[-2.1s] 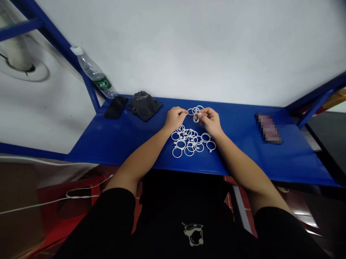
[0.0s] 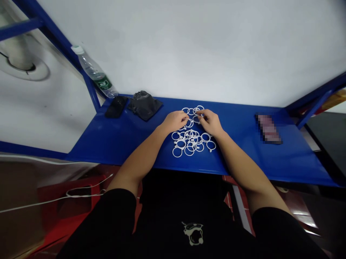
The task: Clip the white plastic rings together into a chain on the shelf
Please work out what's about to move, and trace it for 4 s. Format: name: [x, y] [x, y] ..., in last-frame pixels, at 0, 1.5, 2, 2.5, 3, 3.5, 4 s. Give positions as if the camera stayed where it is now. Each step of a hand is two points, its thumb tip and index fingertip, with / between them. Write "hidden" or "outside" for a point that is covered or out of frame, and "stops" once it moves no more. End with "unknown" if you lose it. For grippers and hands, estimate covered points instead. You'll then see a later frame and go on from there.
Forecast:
white plastic ring: [189, 124] [188, 125] [184, 114] [185, 113] [189, 119] stops
left hand: [185, 120]/[188, 122] [184, 121]/[184, 121] [186, 115]/[186, 116] [187, 114]/[189, 112] [183, 114]/[189, 112] [182, 113]/[188, 114] [180, 117]/[184, 117]
right hand: [198, 117]/[194, 114] [198, 113]/[198, 112] [204, 115]/[201, 115] [207, 115]/[200, 116] [202, 119]/[193, 116] [201, 119]/[195, 117] [202, 121]/[198, 123]

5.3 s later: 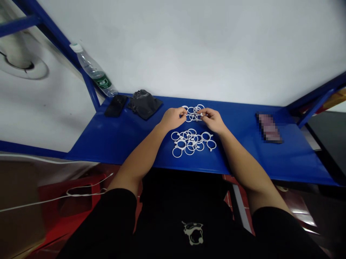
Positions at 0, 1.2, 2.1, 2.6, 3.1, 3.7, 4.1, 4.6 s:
white plastic ring: hidden hidden hidden [189, 123] [184, 110] [181, 107] [182, 106] [187, 109]
left hand: [183, 116]/[187, 115] [181, 114]/[187, 117] [188, 130]/[189, 130] [186, 119]/[187, 120] [184, 113]/[184, 114] [185, 111]/[183, 107] [185, 110]/[185, 108] [184, 113]/[188, 112]
right hand: [200, 118]/[197, 113] [207, 115]/[203, 119] [196, 127]/[192, 127] [191, 130]/[187, 120] [191, 131]/[187, 120] [196, 125]/[193, 126] [198, 122]/[195, 123] [199, 123]/[197, 126]

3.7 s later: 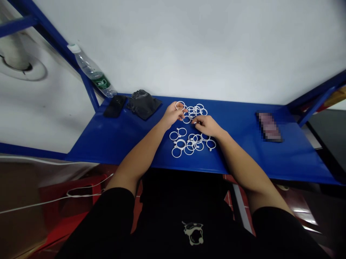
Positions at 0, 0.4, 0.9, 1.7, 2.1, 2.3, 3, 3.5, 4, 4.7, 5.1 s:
white plastic ring: [182, 132] [182, 132] [182, 132] [182, 132] [182, 132] [182, 132] [188, 120] [189, 122] [186, 122] stops
white plastic ring: [180, 106] [181, 106] [186, 109] [185, 114] [185, 116] [184, 115] [184, 115] [184, 112] [185, 113] stops
left hand: [184, 111]/[182, 107] [184, 110]/[184, 108] [183, 113]/[187, 112] [184, 114]/[187, 117] [186, 115]/[186, 119] [183, 115]/[187, 116] [183, 115]/[188, 116] [182, 115]/[188, 111] [182, 116]/[188, 114] stops
right hand: [196, 125]/[192, 125] [198, 122]/[194, 123] [199, 123]/[196, 125] [199, 118]/[193, 117] [192, 123]/[188, 123] [189, 129]/[184, 130] [189, 127]/[186, 122] [194, 127]/[192, 126] [196, 125]/[194, 125] [199, 119]/[192, 115] [198, 118]/[193, 115]

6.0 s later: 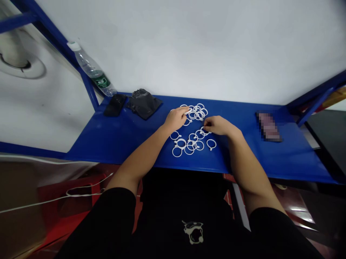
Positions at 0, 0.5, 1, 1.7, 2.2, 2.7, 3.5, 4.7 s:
white plastic ring: [205, 130] [203, 123] [200, 118] [198, 118] [197, 123] [195, 124] [199, 116] [204, 113]
left hand: [184, 114]/[191, 111] [187, 114]/[190, 107] [195, 123]/[199, 112] [193, 119]/[196, 119] [193, 119]/[197, 119] [193, 119]/[194, 120] [193, 117]/[195, 113] [192, 114]/[188, 104]
right hand: [204, 128]/[205, 129] [206, 121]/[205, 121] [200, 115]/[203, 115] [198, 116]/[200, 119] [195, 119]/[196, 120] [197, 119]/[194, 119] [204, 116]/[199, 114] [203, 111]/[203, 108]

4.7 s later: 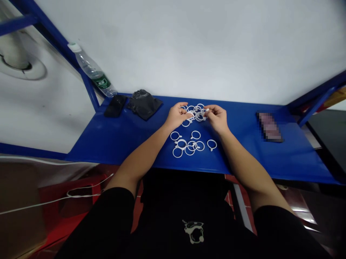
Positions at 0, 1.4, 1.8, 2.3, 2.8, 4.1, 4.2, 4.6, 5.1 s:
white plastic ring: [181, 145] [181, 145] [181, 145] [181, 145] [181, 145] [181, 145] [181, 145] [181, 145] [188, 137]
white plastic ring: [204, 113] [205, 116] [208, 116] [212, 116] stops
white plastic ring: [175, 136] [175, 136] [175, 136] [175, 136] [175, 135] [182, 111] [183, 111] stops
white plastic ring: [196, 135] [196, 135] [196, 135] [196, 135] [197, 130] [205, 108] [201, 114] hidden hidden
left hand: [192, 115]/[189, 104] [183, 107]/[186, 107] [182, 110]/[185, 111] [184, 114]/[190, 115] [178, 137]/[181, 133] [183, 109]/[187, 105] [182, 108]/[187, 105] [181, 111]/[187, 111] [180, 113]/[186, 114]
right hand: [204, 111]/[203, 109] [209, 114]/[204, 117] [199, 117]/[195, 114] [196, 129]/[194, 128] [197, 131]/[194, 132] [207, 115]/[199, 112] [204, 117]/[197, 111] [183, 140]/[182, 138] [190, 134]/[189, 136]

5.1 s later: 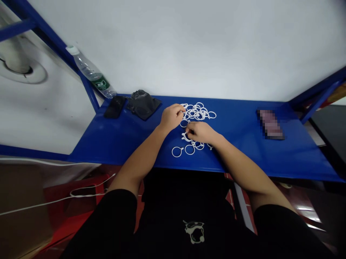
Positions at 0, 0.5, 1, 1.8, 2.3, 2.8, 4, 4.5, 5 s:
white plastic ring: [177, 152] [177, 152] [177, 152] [177, 152] [177, 152] [177, 152] [177, 152] [177, 152] [188, 146]
white plastic ring: [188, 137] [196, 117] [196, 118] [194, 114] [194, 113] hidden hidden hidden hidden
left hand: [179, 113]/[185, 113] [193, 120]/[195, 115] [193, 118]/[195, 118] [193, 113]/[193, 111] [185, 114]/[191, 114] [186, 114]/[191, 113] [208, 144]/[204, 141] [200, 132]/[201, 131] [189, 142]/[188, 131]
right hand: [190, 134]/[188, 135] [196, 116]/[197, 117] [197, 118]/[195, 116] [195, 114]/[193, 113] [201, 113]/[196, 116] [207, 113]/[200, 109] [206, 110]/[203, 108] [206, 131]/[203, 130] [205, 137]/[203, 133]

